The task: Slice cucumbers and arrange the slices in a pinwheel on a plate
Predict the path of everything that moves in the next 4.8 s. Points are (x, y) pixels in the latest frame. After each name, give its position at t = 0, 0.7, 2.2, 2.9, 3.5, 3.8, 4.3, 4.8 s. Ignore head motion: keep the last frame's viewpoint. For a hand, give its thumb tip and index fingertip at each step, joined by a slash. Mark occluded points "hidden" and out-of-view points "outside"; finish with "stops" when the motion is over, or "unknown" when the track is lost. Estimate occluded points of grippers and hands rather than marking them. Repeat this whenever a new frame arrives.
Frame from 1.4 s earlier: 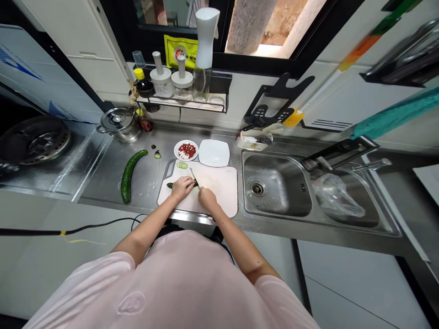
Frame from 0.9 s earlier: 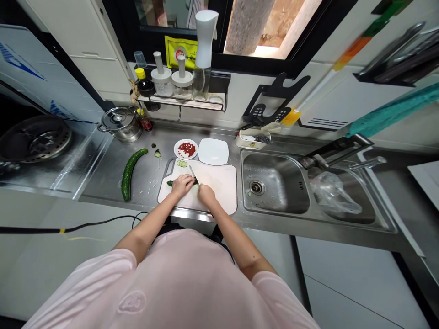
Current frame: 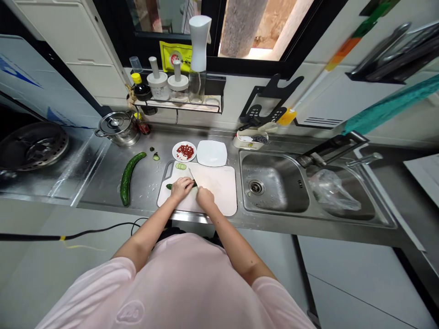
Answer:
kitchen knife with black handle: (195, 181) (199, 188) (196, 184) (201, 194) (202, 196) (204, 197) (210, 192) (212, 194)
right hand: (202, 194)/(199, 193) (205, 201)/(203, 200) (203, 196)/(201, 195) (207, 205)/(206, 205) (209, 209)/(208, 208) (210, 208)/(210, 209) (216, 201)/(216, 199) (215, 203)/(217, 193)

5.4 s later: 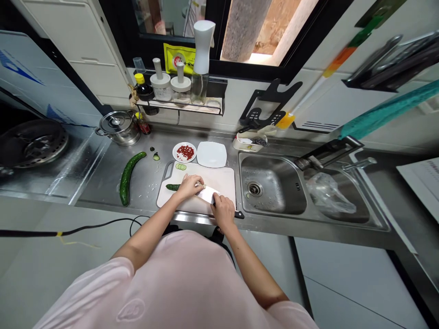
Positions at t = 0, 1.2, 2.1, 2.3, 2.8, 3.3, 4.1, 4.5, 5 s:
kitchen knife with black handle: (211, 196) (215, 195) (214, 195) (213, 195) (208, 186) (200, 186) (200, 189) stops
thin cucumber slice: (202, 186) (186, 167) stops
left hand: (203, 186)/(204, 185) (185, 168)/(184, 165) (184, 174)/(184, 171) (185, 179)/(185, 177) (191, 185)/(193, 183) stops
right hand: (213, 204)/(214, 194) (221, 205)/(221, 197) (219, 204)/(220, 196) (219, 204)/(219, 196) (213, 195)/(212, 195) (204, 194)/(205, 194) (206, 199)/(205, 200) stops

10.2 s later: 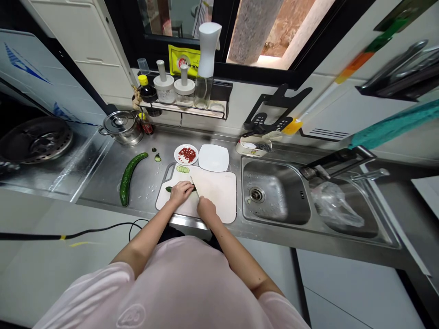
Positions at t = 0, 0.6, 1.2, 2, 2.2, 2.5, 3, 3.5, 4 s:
kitchen knife with black handle: (197, 191) (196, 191) (199, 196) (199, 198) (198, 194) (197, 193) (200, 199) (204, 199) (212, 197)
left hand: (193, 188)/(194, 188) (193, 188)/(195, 188) (193, 188)/(195, 188) (193, 188)/(195, 187) (193, 188)/(195, 187) (193, 188)/(194, 188) (193, 188)/(194, 188) (193, 188)/(194, 187) (190, 182)/(191, 178)
right hand: (203, 204)/(201, 203) (202, 203)/(201, 203) (204, 208)/(203, 208) (205, 210)/(204, 209) (204, 206)/(202, 206) (203, 204)/(201, 203) (206, 212)/(205, 211) (210, 211)/(209, 210) (216, 206)/(218, 200)

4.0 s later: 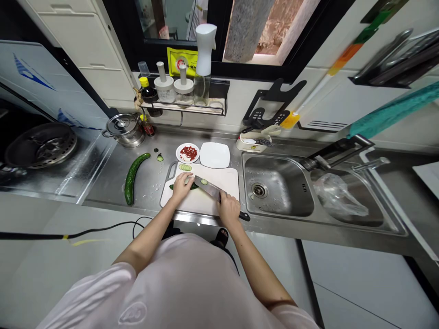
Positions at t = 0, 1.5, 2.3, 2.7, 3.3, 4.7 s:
kitchen knife with black handle: (215, 192) (221, 194) (221, 193) (221, 194) (219, 192) (204, 189)
thin cucumber slice: (204, 182) (192, 168) stops
left hand: (193, 179)/(194, 175) (188, 168)/(190, 166) (190, 169)/(192, 170) (189, 171)/(190, 169) (193, 189)/(191, 179) (195, 187)/(197, 185)
right hand: (220, 201)/(222, 194) (226, 204)/(228, 197) (226, 203)/(227, 197) (225, 202)/(227, 197) (223, 202)/(224, 196) (209, 196)/(210, 198)

